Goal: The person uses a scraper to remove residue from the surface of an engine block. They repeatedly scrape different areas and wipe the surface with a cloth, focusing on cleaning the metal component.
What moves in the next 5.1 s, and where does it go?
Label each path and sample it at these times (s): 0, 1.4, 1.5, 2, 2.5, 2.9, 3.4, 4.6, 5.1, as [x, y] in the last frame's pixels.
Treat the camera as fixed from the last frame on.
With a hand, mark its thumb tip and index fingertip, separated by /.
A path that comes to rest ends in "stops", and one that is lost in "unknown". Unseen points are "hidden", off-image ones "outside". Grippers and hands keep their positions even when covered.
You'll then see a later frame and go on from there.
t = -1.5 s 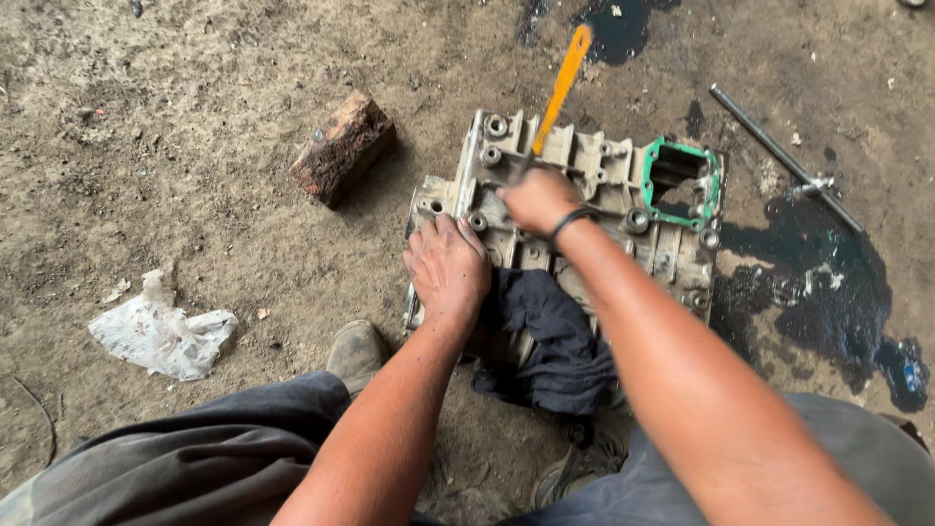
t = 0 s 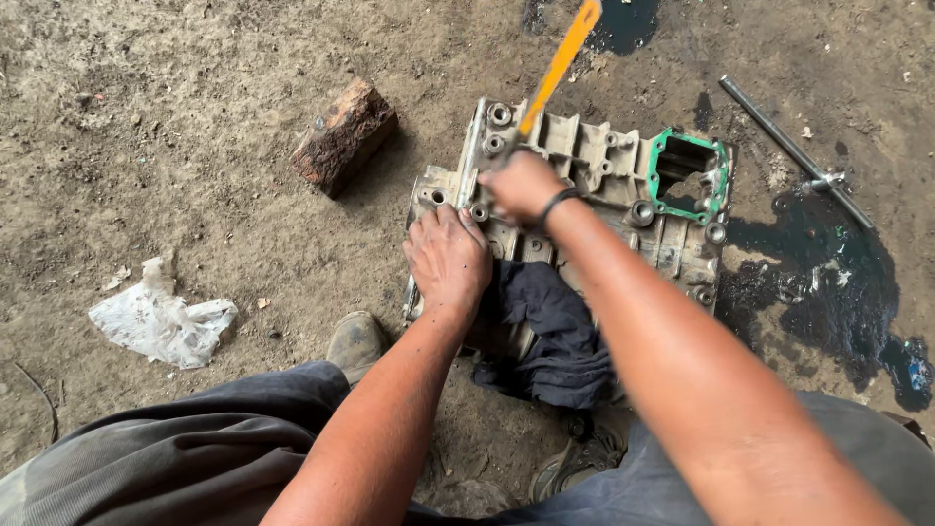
yellow hacksaw blade scraper: [546, 86] [527, 139] [529, 125] [534, 120] [532, 100] [531, 105] [529, 102] [512, 111] [517, 109]
right hand: [481, 178]/[491, 198] [493, 192]/[495, 188] [495, 196]/[511, 191] [494, 194]/[495, 187] [491, 188]/[513, 186] [488, 184]/[493, 174] [486, 195]/[491, 188] [470, 189]/[488, 191] [478, 189]/[484, 176]

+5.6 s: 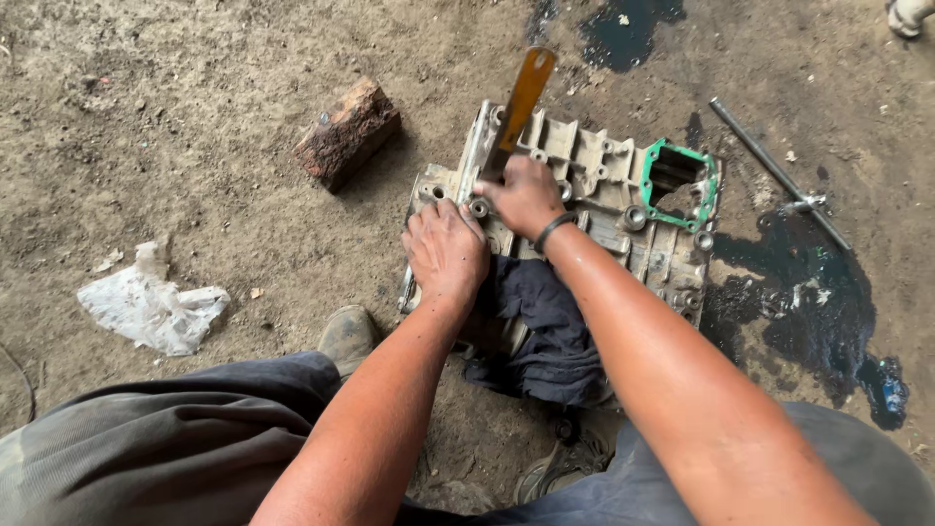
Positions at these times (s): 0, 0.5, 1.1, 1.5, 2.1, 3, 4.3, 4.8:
yellow hacksaw blade scraper: [516, 115] [573, 99] [486, 139] [505, 142] [498, 117] [495, 108] [482, 106] [486, 118]
left hand: [465, 204]/[450, 213] [463, 208]/[450, 217] [463, 212]/[449, 220] [464, 210]/[449, 217] [462, 207]/[449, 218] [464, 210]/[448, 218] [462, 214]/[448, 224] [504, 168]/[497, 137]
right hand: [474, 187]/[496, 190] [498, 173]/[497, 170] [479, 182]/[499, 183] [476, 187]/[497, 194] [476, 172]/[495, 175] [472, 174]/[483, 177] [470, 179]/[486, 182] [483, 191]/[489, 191]

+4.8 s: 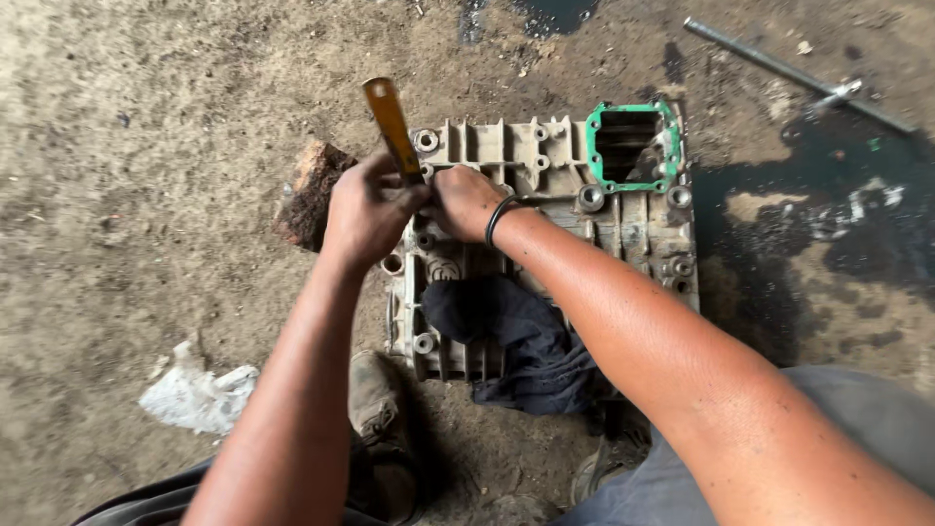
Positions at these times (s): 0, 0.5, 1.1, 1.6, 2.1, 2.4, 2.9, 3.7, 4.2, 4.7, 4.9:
yellow hacksaw blade scraper: [399, 142] [405, 176] [413, 158] [405, 142] [398, 135] [409, 149] [398, 166] [401, 158] [433, 159] [419, 157] [433, 191]
left hand: [419, 188]/[408, 159] [421, 194]/[427, 191] [427, 195]/[413, 198] [421, 186]/[413, 189] [423, 183]/[421, 179] [428, 193]/[424, 191] [422, 194]/[417, 202] [423, 189]/[417, 199] [429, 193]/[417, 200] [418, 187]/[399, 204] [416, 202]/[410, 212]
right hand: [429, 208]/[438, 204] [432, 192]/[424, 192] [430, 210]/[427, 217] [432, 196]/[428, 202] [438, 210]/[433, 208] [432, 198]/[438, 209] [426, 212]/[437, 221] [430, 212]/[423, 210] [430, 216]/[436, 223] [438, 205]/[440, 208] [452, 199]/[443, 204]

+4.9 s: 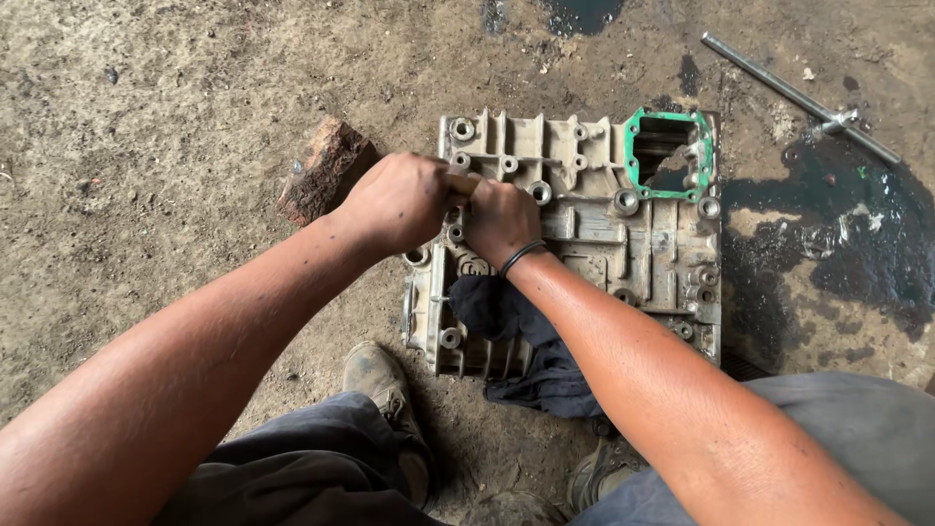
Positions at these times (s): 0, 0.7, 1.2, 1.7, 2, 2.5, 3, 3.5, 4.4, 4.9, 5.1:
yellow hacksaw blade scraper: [459, 184] [450, 199] [443, 187] [444, 147] [433, 130] [397, 169] [405, 184] [417, 160] [414, 111] [398, 177] [400, 196]
left hand: [444, 195]/[437, 205] [432, 191]/[452, 188] [442, 179]/[453, 183] [467, 184]/[450, 184] [456, 186]/[456, 176] [450, 180]/[438, 193] [452, 180]/[450, 185] [452, 169]/[442, 177] [455, 185]/[456, 176] [450, 196]/[444, 191] [451, 190]/[443, 189]
right hand: [475, 193]/[465, 197] [477, 192]/[459, 186] [468, 187]/[466, 195] [469, 204]/[469, 182] [491, 228]/[492, 200] [492, 251]/[497, 216] stops

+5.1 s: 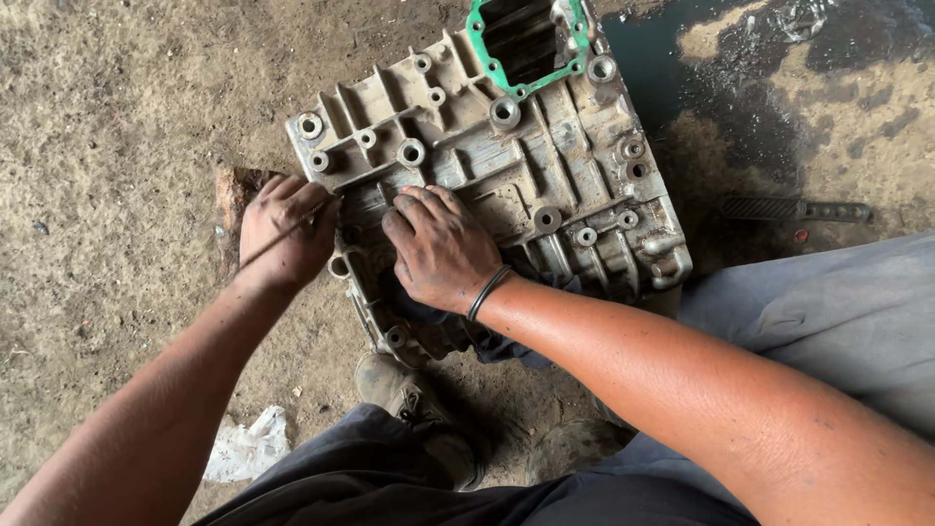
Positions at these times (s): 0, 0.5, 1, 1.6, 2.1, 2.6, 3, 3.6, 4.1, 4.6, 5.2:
yellow hacksaw blade scraper: [282, 237] [272, 223] [291, 239] [258, 242] [273, 247] [237, 177] [263, 197] [310, 240] [315, 234] [279, 241] [302, 219]
left hand: [334, 204]/[326, 206] [331, 197]/[321, 206] [333, 201]/[326, 207] [333, 227]/[327, 240] [338, 233]/[327, 238] [336, 207]/[330, 217] [331, 200]/[325, 201] [340, 201]/[335, 216] [344, 209]/[338, 218] [329, 199]/[331, 206] [334, 193]/[328, 198]

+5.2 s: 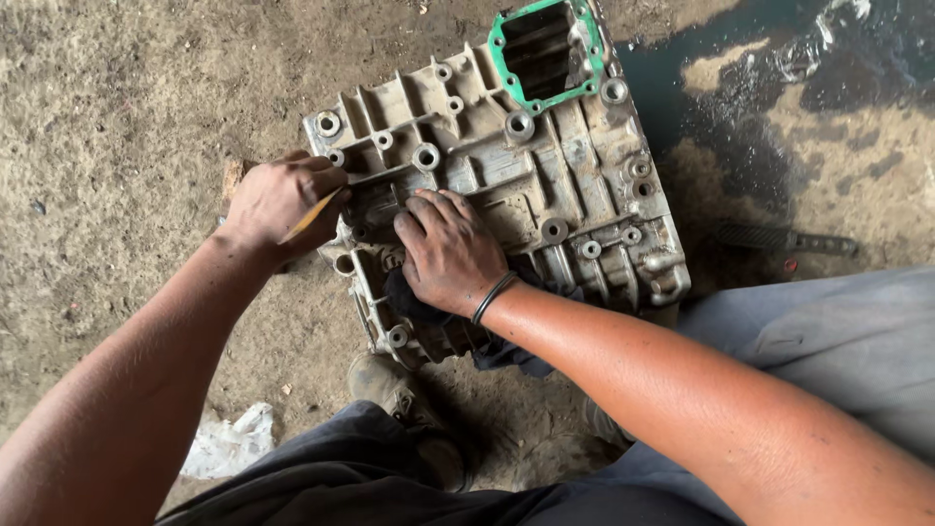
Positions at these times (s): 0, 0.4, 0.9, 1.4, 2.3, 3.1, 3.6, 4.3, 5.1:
yellow hacksaw blade scraper: [311, 215] [327, 217] [337, 203] [336, 201] [217, 198] [444, 276] [430, 222] [430, 220] [437, 262]
left hand: [345, 191]/[338, 196] [332, 196]/[341, 196] [341, 223]/[351, 181] [340, 207]/[350, 189] [316, 184]/[305, 191] [359, 234]/[341, 233] [341, 213]/[325, 212] [320, 201]/[341, 216] [343, 220]/[338, 207]
right hand: [411, 254]/[407, 218] [411, 252]/[404, 220] [409, 253]/[403, 222] [408, 250]/[402, 217] [409, 258]/[403, 219] [386, 274]/[396, 261] [444, 226]/[429, 196] [429, 235]/[412, 201] [402, 244]/[389, 227]

